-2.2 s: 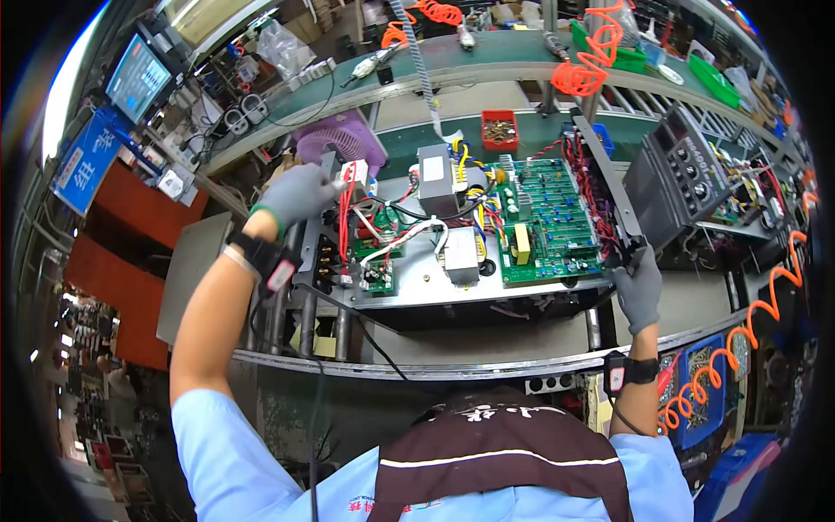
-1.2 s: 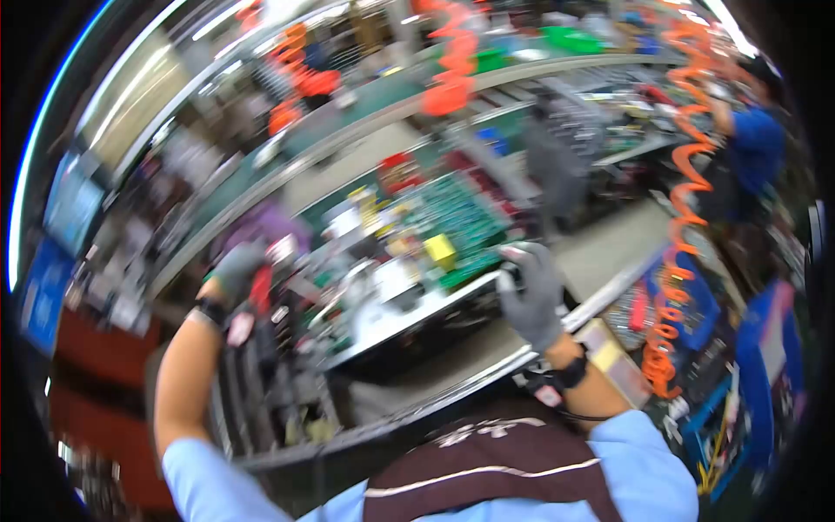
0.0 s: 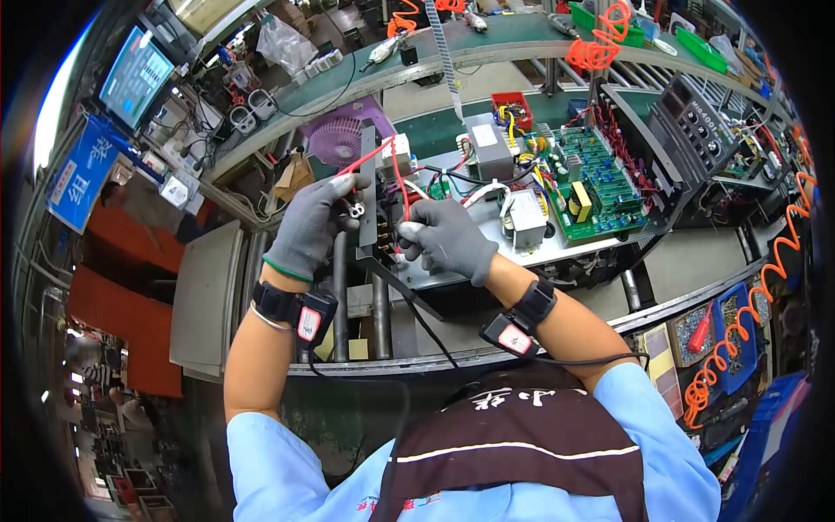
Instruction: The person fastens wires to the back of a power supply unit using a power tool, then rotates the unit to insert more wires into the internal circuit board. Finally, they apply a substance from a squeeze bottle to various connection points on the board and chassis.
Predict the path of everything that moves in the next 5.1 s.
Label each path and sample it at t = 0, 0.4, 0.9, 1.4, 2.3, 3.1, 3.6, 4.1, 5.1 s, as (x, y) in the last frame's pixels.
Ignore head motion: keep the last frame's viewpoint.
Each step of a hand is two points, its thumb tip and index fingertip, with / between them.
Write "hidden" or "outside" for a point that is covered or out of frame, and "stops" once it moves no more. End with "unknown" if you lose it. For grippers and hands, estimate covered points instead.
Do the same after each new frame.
bunch of red wires: (389, 159) (375, 169) (392, 170) (386, 172) (381, 173) (390, 184) stops
left hand: (346, 178)/(363, 183) (350, 194)/(368, 177) (374, 201)/(390, 189) (368, 202)/(382, 186) (366, 206)/(376, 184) (366, 243)/(331, 209) (414, 269)/(335, 224) (380, 278)/(351, 278) (675, 349)/(678, 342)
right hand: (402, 229)/(406, 238) (390, 231)/(389, 234) (401, 226)/(402, 220) (396, 201)/(401, 203) (389, 206)/(382, 200) (392, 217)/(406, 217) (384, 220)/(392, 216) (542, 283)/(517, 251) (699, 378)/(700, 378)

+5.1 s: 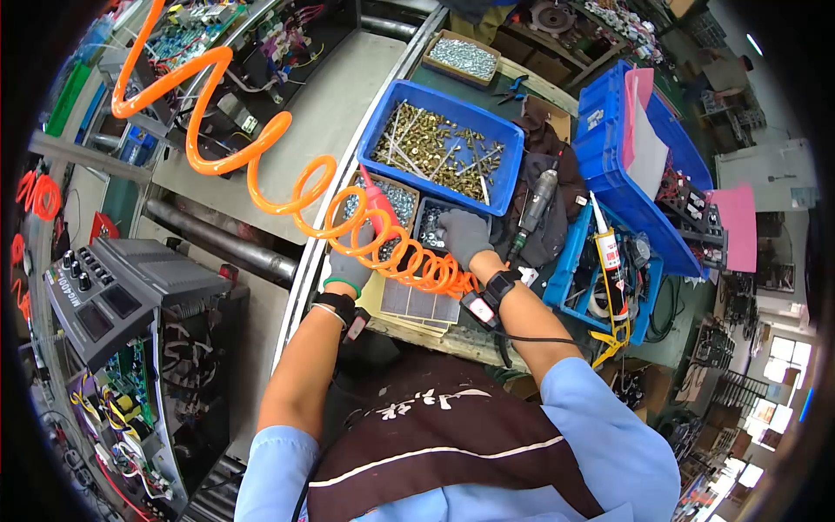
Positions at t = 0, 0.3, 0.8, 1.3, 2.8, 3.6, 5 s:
handful of small metal nuts: hidden hidden (328, 284) (264, 411) hidden hidden (206, 520)
left hand: (376, 247)/(373, 235) (368, 242)/(367, 233) (330, 269)/(336, 260) (255, 407)/(267, 392) (187, 520)/(192, 519) (188, 520)/(194, 519) (195, 517)/(201, 515)
right hand: (441, 233)/(445, 228) (465, 223)/(459, 220) (477, 216)/(470, 213) (488, 209)/(486, 199) (163, 513)/(160, 508) (157, 500)/(154, 498) (152, 501)/(146, 494)

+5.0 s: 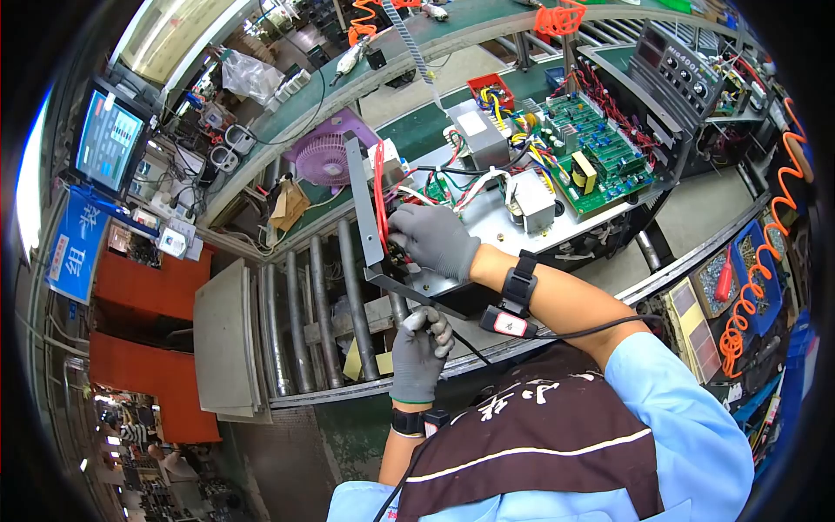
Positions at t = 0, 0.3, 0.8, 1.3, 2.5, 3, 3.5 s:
left hand: (419, 314)/(432, 321) (418, 305)/(435, 310) (414, 310)/(436, 323) (406, 326)/(409, 313) (414, 317)/(415, 310) stops
right hand: (391, 240)/(394, 228) (428, 267)/(418, 258) (438, 309)/(435, 295) (406, 261)/(406, 248) stops

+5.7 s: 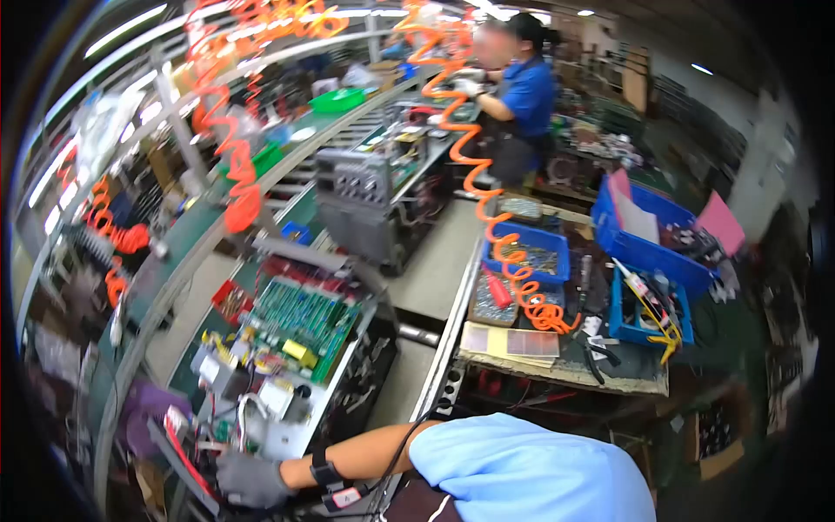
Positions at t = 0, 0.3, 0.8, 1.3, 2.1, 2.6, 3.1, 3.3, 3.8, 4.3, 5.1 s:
handful of small metal nuts: hidden hidden (303, 513) (290, 504) hidden hidden (297, 514) (283, 514) hidden hidden hidden
left hand: outside/(270, 519) outside/(275, 519) (291, 512)/(282, 493) (261, 514)/(271, 487) outside/(269, 509) (278, 521)/(273, 504) (278, 510)/(280, 494) (263, 511)/(274, 502) (255, 504)/(274, 504) outside/(271, 519) outside/(274, 519)
right hand: (236, 498)/(240, 491) (235, 498)/(234, 489) (251, 489)/(241, 489) (281, 492)/(274, 491) (232, 487)/(224, 478) (225, 482)/(228, 479) (246, 478)/(238, 479) (251, 488)/(245, 484) (269, 493)/(258, 487) (223, 482)/(211, 469) (216, 481)/(216, 470)

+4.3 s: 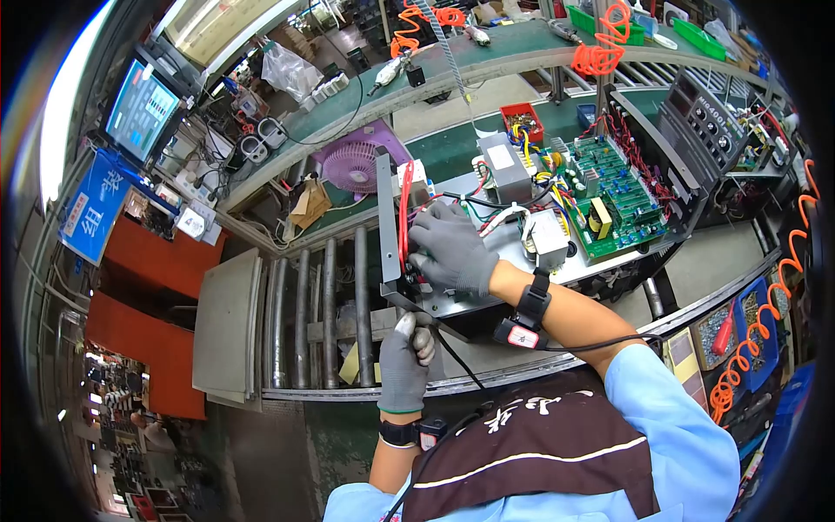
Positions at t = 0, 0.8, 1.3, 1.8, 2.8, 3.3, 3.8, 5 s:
pneumatic screwdriver: (564, 30) (564, 30) (564, 30) (564, 30) (564, 30) (569, 33) (575, 37) (505, 208)
left hand: (405, 315)/(423, 323) (406, 315)/(423, 324) (422, 335)/(432, 330) (549, 361)/(556, 354) (547, 257)/(511, 223) (420, 230)/(357, 222) (420, 229)/(363, 214) (419, 266)/(376, 270)
right hand: (416, 258)/(416, 239) (408, 253)/(415, 243) (427, 256)/(419, 246) (562, 322)/(560, 312) (690, 155)/(667, 119) (533, 45)/(538, 29) (561, 40)/(563, 45) (520, 237)/(476, 223)

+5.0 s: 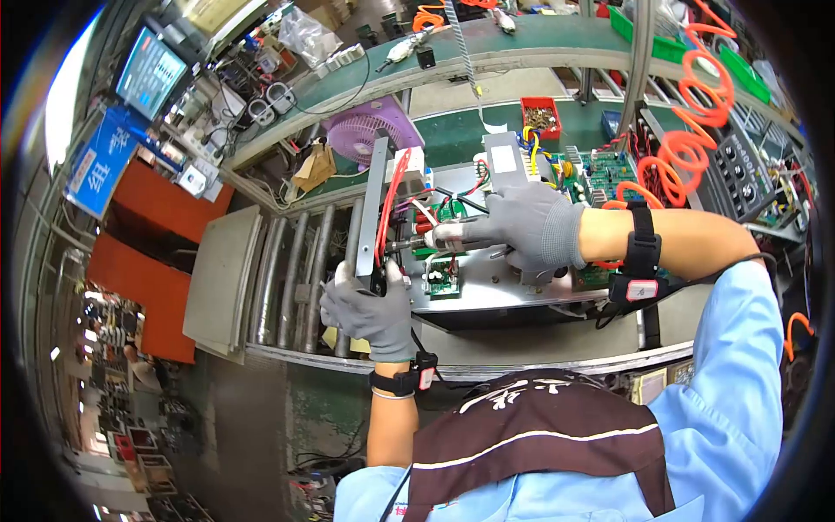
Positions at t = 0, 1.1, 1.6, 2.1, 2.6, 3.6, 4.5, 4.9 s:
pneumatic screwdriver: (467, 235) (460, 248) (465, 259) (460, 262) (577, 58) (662, 61) hidden hidden
red squeeze bottle: (702, 387) (702, 387) (702, 387) (702, 387) (702, 387) (702, 387) (702, 387) (697, 366)
left hand: (390, 264)/(343, 265) (391, 261)/(343, 273) (388, 295)/(335, 257) (399, 315)/(333, 254) (385, 240)/(358, 199) (384, 226)/(380, 221) (407, 270)/(412, 243) (347, 282)/(360, 225)
right hand: (494, 256)/(448, 235) (496, 267)/(441, 254) (494, 287)/(450, 263) (488, 263)/(439, 267) (594, 80)/(568, 48) (640, 59)/(611, 26) (684, 389)/(692, 390) (708, 379)/(713, 358)

